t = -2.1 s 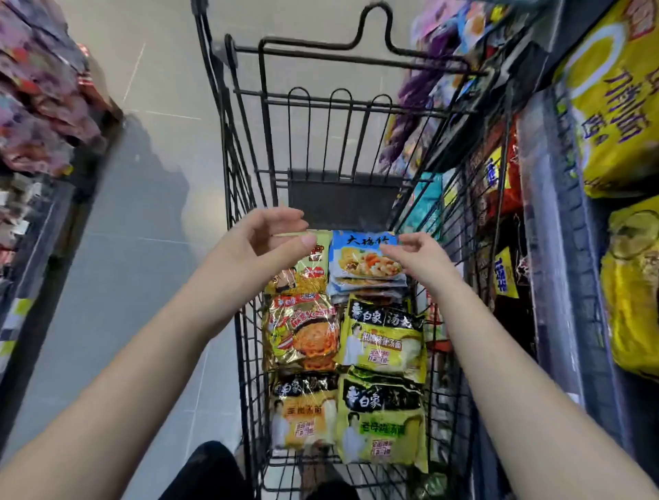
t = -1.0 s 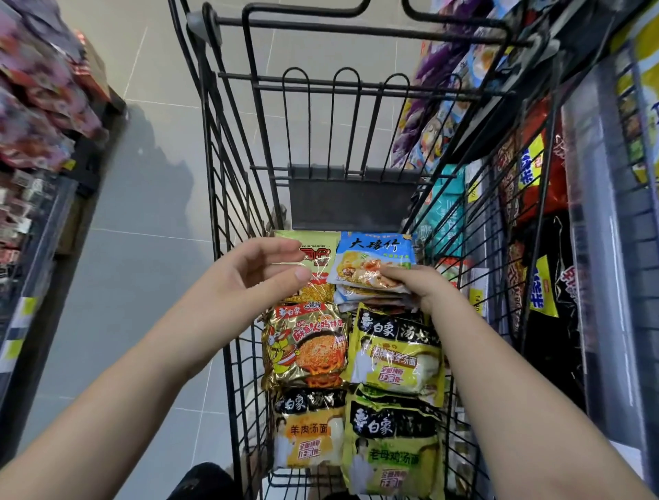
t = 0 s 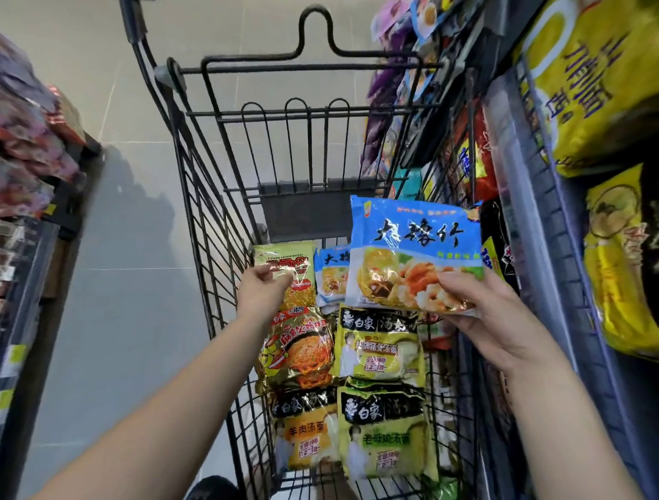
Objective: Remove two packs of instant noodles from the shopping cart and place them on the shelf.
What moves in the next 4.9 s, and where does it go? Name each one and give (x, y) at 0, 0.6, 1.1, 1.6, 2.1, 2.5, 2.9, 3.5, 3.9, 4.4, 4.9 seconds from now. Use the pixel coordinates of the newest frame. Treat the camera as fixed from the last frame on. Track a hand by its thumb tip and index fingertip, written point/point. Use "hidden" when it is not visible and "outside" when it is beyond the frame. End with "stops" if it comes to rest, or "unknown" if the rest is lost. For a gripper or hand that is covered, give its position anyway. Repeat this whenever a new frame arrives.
blue seafood noodle pack: (415, 255) (444, 275) (444, 269) (439, 250) outside hidden hidden hidden hidden hidden hidden
green Crispy Commander noodle pack: (287, 273) (287, 275) (291, 273) (299, 256) outside hidden hidden hidden hidden hidden hidden
left hand: (291, 274)/(270, 268) (283, 287)/(255, 278) (289, 284)/(274, 283) (290, 264)/(275, 256) (202, 58)/(202, 18) unknown
right hand: (439, 278)/(434, 257) (473, 312)/(463, 285) (460, 307)/(462, 275) (469, 286)/(461, 251) outside unknown

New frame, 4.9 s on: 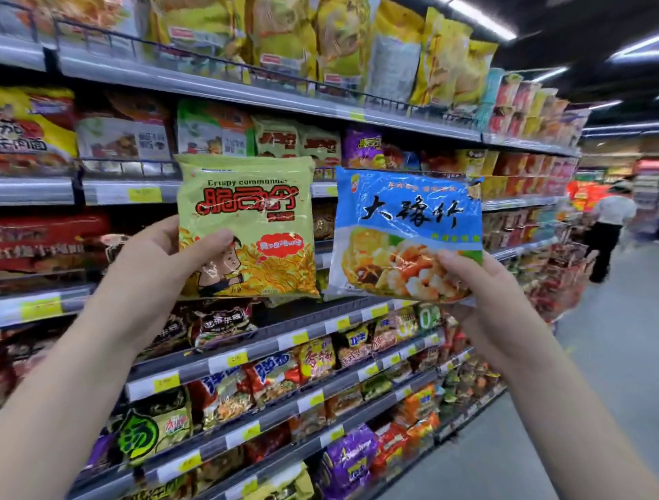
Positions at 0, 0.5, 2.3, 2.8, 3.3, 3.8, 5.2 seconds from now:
blue seafood noodle pack: (406, 235) (408, 203) (398, 188) (401, 194) (402, 199) (396, 197) (410, 156)
green Crispy Commander noodle pack: (247, 227) (322, 191) (309, 145) (317, 147) (316, 152) (323, 151) (341, 150)
left hand: (239, 234)/(233, 226) (331, 189)/(319, 191) (323, 138)/(307, 135) (328, 151)/(316, 144) (330, 160)/(303, 145) (338, 154)/(315, 132) (431, 160)/(429, 154)
right hand: (437, 256)/(423, 247) (429, 207)/(420, 201) (426, 176)/(417, 172) (423, 191)/(416, 186) (424, 196)/(415, 192) (420, 193)/(412, 189) (447, 157)/(443, 156)

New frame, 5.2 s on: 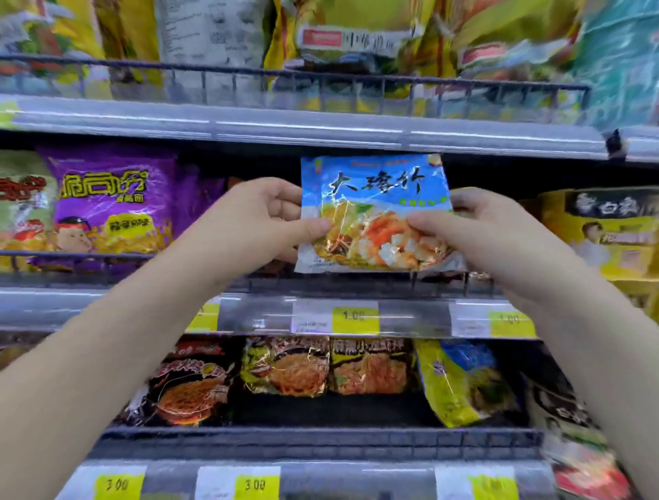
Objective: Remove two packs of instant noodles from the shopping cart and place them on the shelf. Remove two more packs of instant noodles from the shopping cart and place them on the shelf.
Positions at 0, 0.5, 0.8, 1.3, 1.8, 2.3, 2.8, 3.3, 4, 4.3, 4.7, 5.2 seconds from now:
blue seafood noodle pack: (377, 214) (374, 209) (370, 224) (372, 237) (373, 236) (376, 238) (356, 232) (356, 232) hidden hidden hidden hidden
left hand: (330, 228)/(319, 208) (350, 222)/(330, 198) (355, 235)/(333, 207) (366, 243)/(341, 218) (366, 235)/(348, 213) (359, 229)/(347, 214) (318, 218)/(314, 197) outside unknown
right hand: (402, 217)/(412, 212) (402, 211)/(420, 199) (408, 220)/(423, 211) (407, 236)/(422, 222) (407, 231)/(416, 211) (414, 232)/(423, 214) (373, 214)/(372, 199) outside unknown

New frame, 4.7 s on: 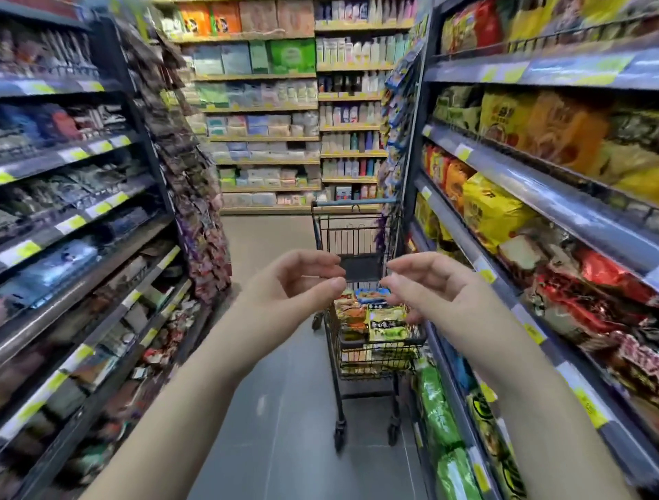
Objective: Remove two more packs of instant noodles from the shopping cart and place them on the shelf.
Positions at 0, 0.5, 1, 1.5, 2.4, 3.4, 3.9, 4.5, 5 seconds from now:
blue seafood noodle pack: (372, 296) (372, 296) (372, 296) (372, 296) (372, 296) (370, 294) (369, 293) (376, 277) (386, 252)
left hand: (341, 283)/(337, 263) (334, 220)/(333, 215) (332, 192)/(333, 194) (344, 206)/(342, 209) (353, 246)/(350, 249) (351, 253)/(348, 257) (348, 255)/(346, 258) (348, 270)/(344, 269) (343, 288)/(335, 290)
right hand: (392, 280)/(390, 267) (371, 221)/(370, 217) (355, 197)/(355, 196) (368, 202)/(367, 204) (372, 278)/(382, 280) (373, 296)/(381, 298) (365, 286)/(378, 299) (375, 275)/(378, 283) (388, 251)/(387, 257)

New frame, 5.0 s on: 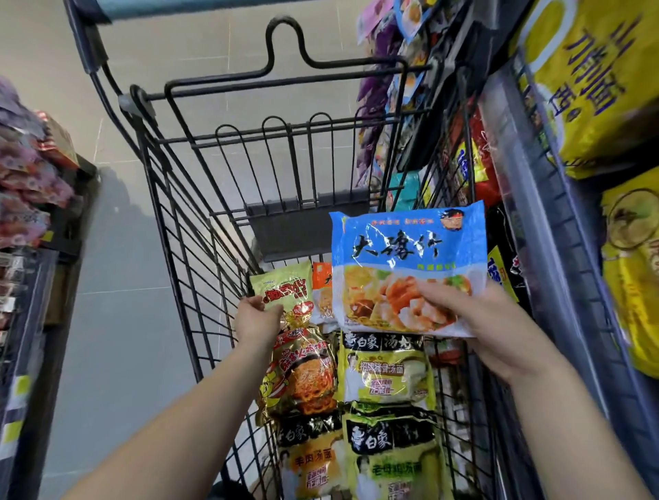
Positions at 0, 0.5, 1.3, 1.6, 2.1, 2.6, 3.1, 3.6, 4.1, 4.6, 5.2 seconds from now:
blue seafood noodle pack: (409, 271) (454, 297) (454, 310) (478, 272) hidden hidden hidden hidden hidden hidden hidden
green Crispy Commander noodle pack: (285, 294) (285, 293) (293, 284) (280, 258) hidden hidden hidden hidden hidden hidden hidden
left hand: (280, 304)/(261, 300) (290, 307)/(270, 310) (292, 292)/(276, 285) (276, 269)/(259, 266) unknown
right hand: (422, 288)/(410, 288) (474, 328)/(454, 303) (476, 338)/(457, 310) (508, 303)/(475, 269) unknown

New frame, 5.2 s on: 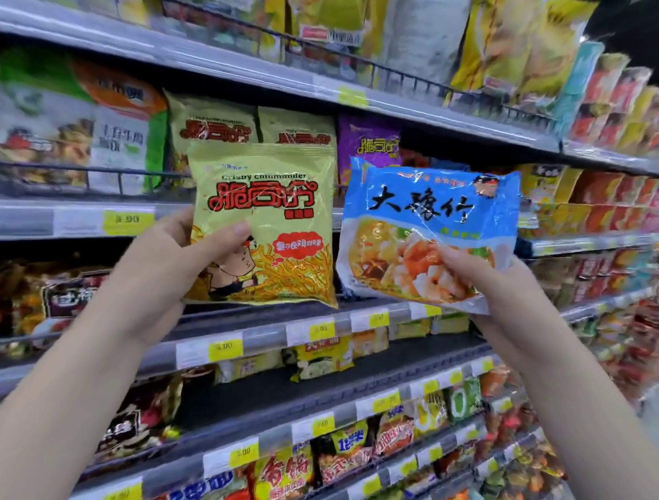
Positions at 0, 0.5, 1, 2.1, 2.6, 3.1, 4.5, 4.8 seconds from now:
blue seafood noodle pack: (427, 234) (418, 204) hidden hidden hidden hidden (477, 166) (469, 168)
green Crispy Commander noodle pack: (263, 225) (307, 198) hidden hidden hidden (299, 149) stops
left hand: (250, 232)/(248, 217) (297, 203)/(289, 188) unknown
right hand: (446, 251)/(435, 232) (430, 218)/(416, 216) unknown

